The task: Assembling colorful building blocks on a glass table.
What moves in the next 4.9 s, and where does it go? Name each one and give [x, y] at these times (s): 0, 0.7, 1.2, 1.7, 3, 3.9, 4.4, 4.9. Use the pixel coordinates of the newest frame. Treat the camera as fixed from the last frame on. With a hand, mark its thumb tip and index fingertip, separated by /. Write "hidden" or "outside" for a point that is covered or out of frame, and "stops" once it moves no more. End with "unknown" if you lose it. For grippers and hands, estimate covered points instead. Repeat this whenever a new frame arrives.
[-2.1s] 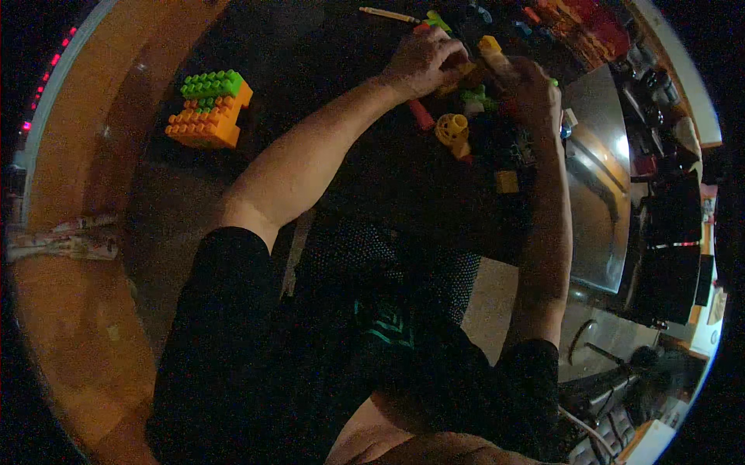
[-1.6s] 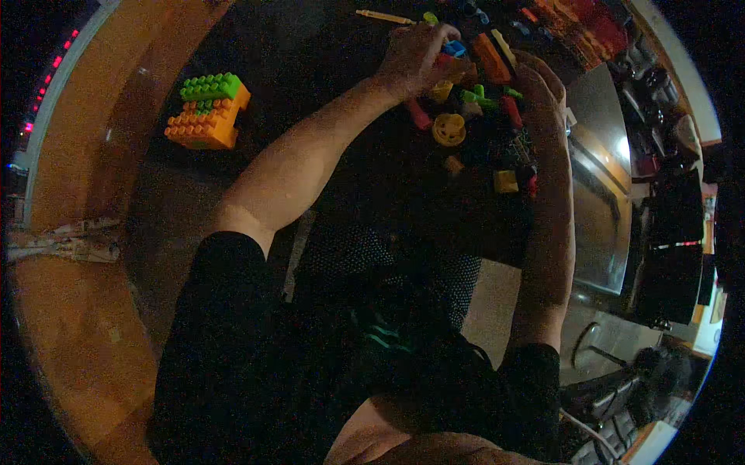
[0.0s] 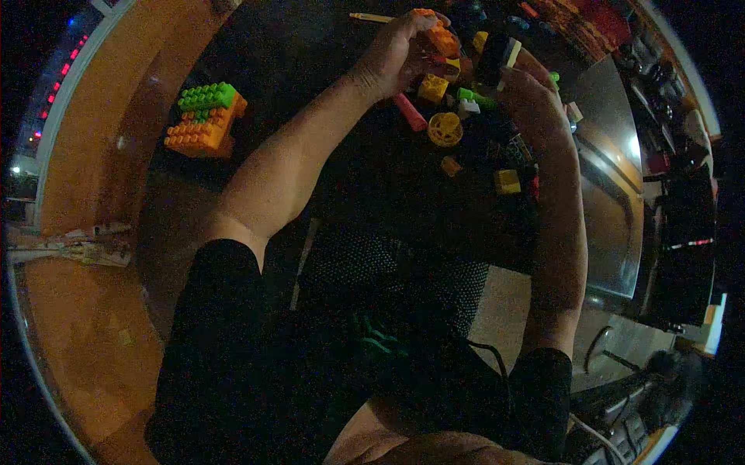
cream and black brick stack: [501, 60] [572, 79] [554, 106] [580, 116] [610, 104] [491, 54] stops
flat orange brick: [439, 35] [346, 11] [379, 25] [420, 40] [417, 42] [477, 39] [478, 46] [479, 52]
left hand: [436, 22]/[449, 25] [356, 6]/[335, 4] [368, 21]/[349, 18] [433, 54]/[422, 32] [407, 52]/[411, 24] [473, 66]/[472, 38] [474, 76]/[480, 34] [477, 86]/[485, 41]
right hand: [511, 67]/[497, 55] [564, 81]/[577, 70] [556, 83]/[561, 92] [587, 108]/[588, 115] [601, 86]/[590, 77] [489, 66]/[488, 47] [489, 69]/[485, 60] [484, 71]/[480, 60]

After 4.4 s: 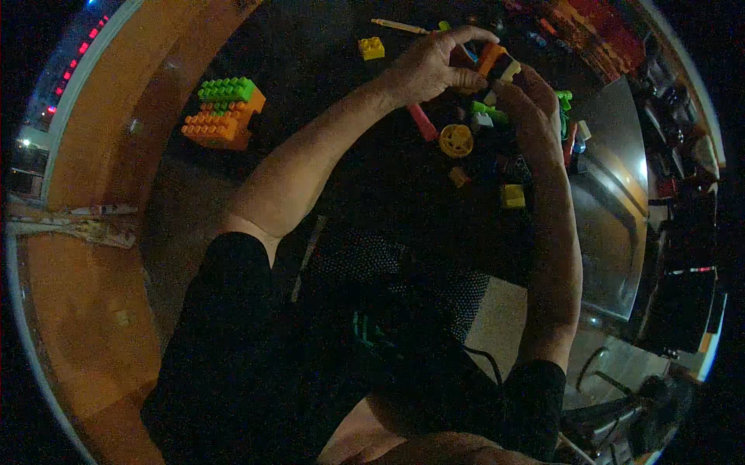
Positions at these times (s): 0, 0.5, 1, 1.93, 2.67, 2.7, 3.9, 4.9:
cream and black brick stack: [504, 70] [505, 74] [541, 70] [480, 77] stops
flat orange brick: [491, 59] [493, 66] [522, 69] [464, 85] stops
yellow four-stud brick: [371, 48] [371, 48] [371, 48] [470, 53] [478, 57] [478, 57] [477, 58] [470, 57]
left hand: [486, 89]/[494, 48] [488, 99]/[499, 55] [424, 25]/outside [482, 64]/[484, 41] [474, 91]/[491, 49] [474, 88]/[491, 48] [483, 65]/[476, 40] [474, 65]/[474, 44]
right hand: [501, 83]/[498, 74] [496, 85]/[493, 73] [533, 84]/[524, 69] [480, 90]/[488, 75] [489, 83]/[490, 69] [488, 84]/[490, 69] [594, 126]/[593, 112] [574, 110]/[580, 96]

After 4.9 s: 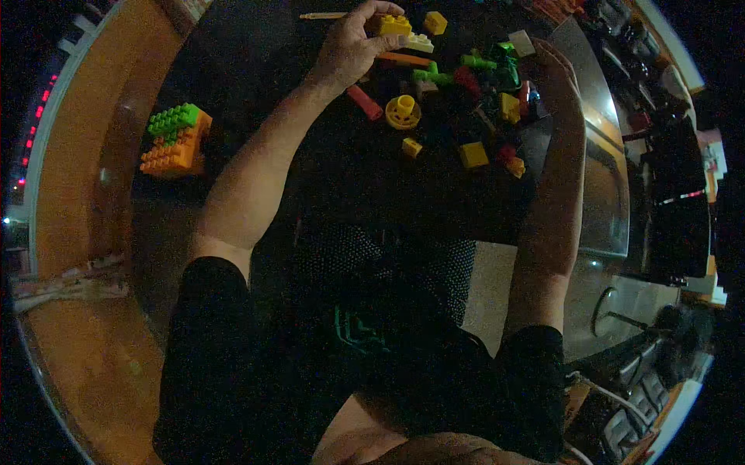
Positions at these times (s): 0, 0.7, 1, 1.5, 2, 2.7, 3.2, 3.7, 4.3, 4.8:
cream and black brick stack: [414, 45] [397, 35] [393, 39] [396, 30] [412, 43] [406, 39] [401, 37] [409, 36] [426, 78] [285, 27]
flat orange brick: [404, 58] [389, 49] [385, 51] [390, 46] [407, 61] hidden hidden [400, 52] [417, 89] [289, 36]
yellow four-stud brick: [393, 27] [390, 21] [389, 18] [386, 13] [407, 27] [399, 20] [394, 15] [396, 18] [425, 53] [384, 41]
yellow wheel piece: [403, 112] [403, 112] [403, 112] [403, 112] [403, 112] [403, 112] [473, 22] [490, 16] [474, 20] [489, 15]
small white block: [426, 86] [426, 86] [426, 86] [455, 47] [434, 45] stops
left hand: [406, 35]/[402, 14] [401, 16]/[390, 3] [400, 17]/[387, 2] [390, 14]/outside [422, 36]/[422, 18] outside [408, 27]/[402, 6] [405, 23]/[404, 9] [435, 74]/[431, 40] [288, 15]/[268, 12]
right hand: [524, 58]/[527, 43] [468, 82]/[460, 64] [448, 65]/[445, 49] [458, 53]/[455, 32] [445, 41]/[448, 23] [439, 67]/[430, 39] [482, 37]/[480, 20] [502, 22]/[491, 7] [463, 39]/[467, 26] [477, 38]/[485, 25]

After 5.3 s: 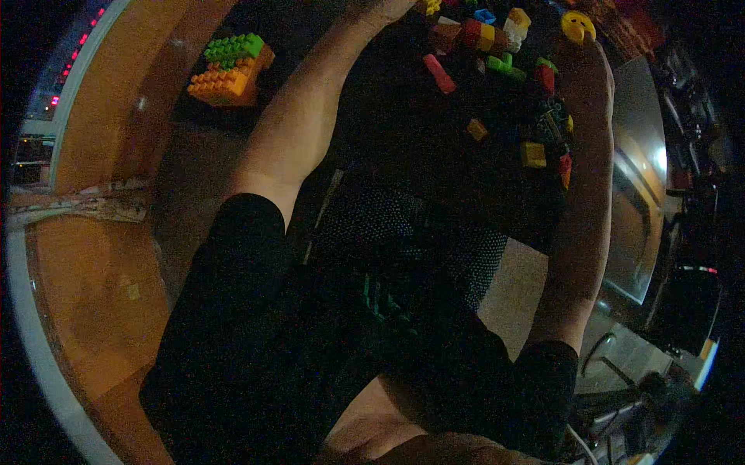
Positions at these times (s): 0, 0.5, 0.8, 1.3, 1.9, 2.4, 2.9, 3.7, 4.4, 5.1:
yellow wheel piece: [577, 28] [571, 33] [548, 27] [549, 25] [538, 25] [530, 26] [525, 30] [541, 39] [540, 34] [515, 24]
pink tube: [439, 73] [466, 71] [495, 5] [507, 1] outside [490, 4] [509, 18] [513, 48] [500, 51] [487, 55]
left hand: outside [440, 86]/[459, 69] [495, 2]/outside outside [499, 3]/outside [507, 21]/[486, 3] [528, 42]/[529, 14] [508, 45]/[515, 35] [505, 44]/[509, 31] [495, 33]/[495, 29]
right hand: [562, 49]/[576, 38] [559, 50]/[568, 38] [534, 46]/[543, 33] [540, 36]/[544, 32] [545, 30]/[534, 19] [526, 29]/[525, 18] [527, 29]/[512, 16] [533, 39]/[531, 24] [531, 38]/[534, 20] [525, 32]/[530, 8]

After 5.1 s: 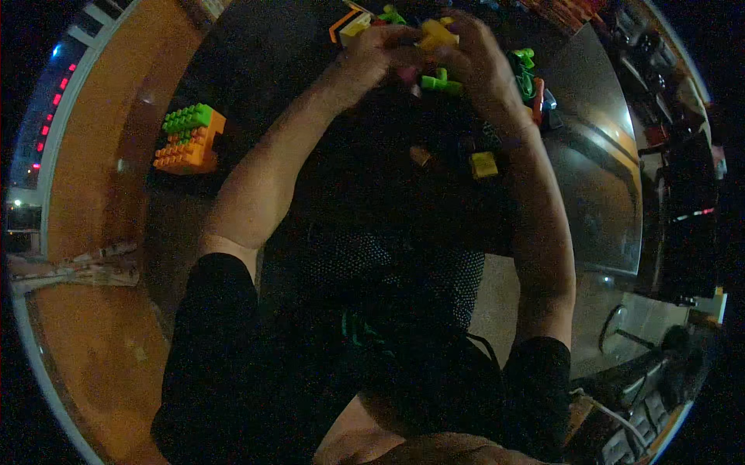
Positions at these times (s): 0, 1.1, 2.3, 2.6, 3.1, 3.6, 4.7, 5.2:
yellow wheel piece: [438, 36] [428, 24] outside outside outside outside hidden hidden
pink tube: [410, 79] [409, 61] [406, 22] [412, 18] [413, 31] [418, 35] hidden hidden
green connector with red tube: hidden [477, 75] [462, 40] [455, 41] [452, 41] [452, 43] hidden hidden
left hand: [421, 51]/[422, 46] [418, 40]/[426, 7] [396, 3]/outside [394, 1]/outside [404, 18]/outside [409, 19]/outside [433, 69]/[428, 25] [425, 52]/[412, 19]
right hand: [449, 41]/[451, 14] [531, 71]/[532, 53] [467, 45]/[459, 37] [453, 41]/[446, 37] [449, 38]/[448, 39] [448, 44]/[447, 44] [601, 12]/outside [512, 193]/[547, 137]

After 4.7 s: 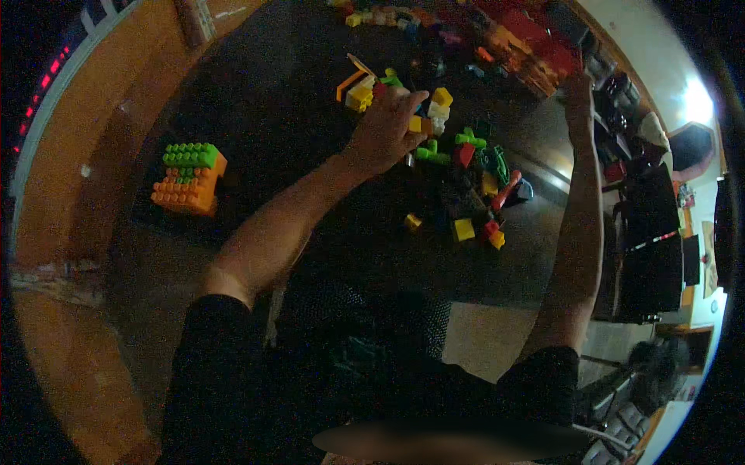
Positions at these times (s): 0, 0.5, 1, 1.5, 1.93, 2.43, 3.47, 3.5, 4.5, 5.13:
flat orange brick: [348, 81] [348, 81] [348, 81] [357, 76] [364, 71] [362, 73] hidden hidden hidden hidden
yellow four-stud brick: [360, 99] [360, 99] [360, 99] [357, 82] hidden hidden hidden hidden hidden hidden
yellow square block: [463, 229] [463, 229] [463, 229] [463, 229] [440, 160] [438, 156] [438, 156] [438, 156] [438, 156] hidden
red-orange stick piece: [506, 191] [506, 191] [504, 174] [500, 172] [448, 173] [447, 185] stops
left hand: [422, 136]/[425, 95] [417, 119]/[409, 85] [416, 110]/[407, 86] [371, 82]/[346, 67] [404, 107]/[387, 78] [417, 133]/[420, 99] [396, 79]/[405, 89] [393, 75]/[403, 88] [392, 76]/[384, 76] [364, 82]/[352, 67]
right hand: [575, 81]/[570, 62] [480, 244]/[514, 196] [436, 128]/[441, 99] [530, 133]/[531, 126] [454, 126]/[462, 109] [465, 121]/[465, 109] [453, 132]/[450, 117] [454, 132]/[452, 118] [461, 137]/[461, 124] [437, 145]/[443, 130]

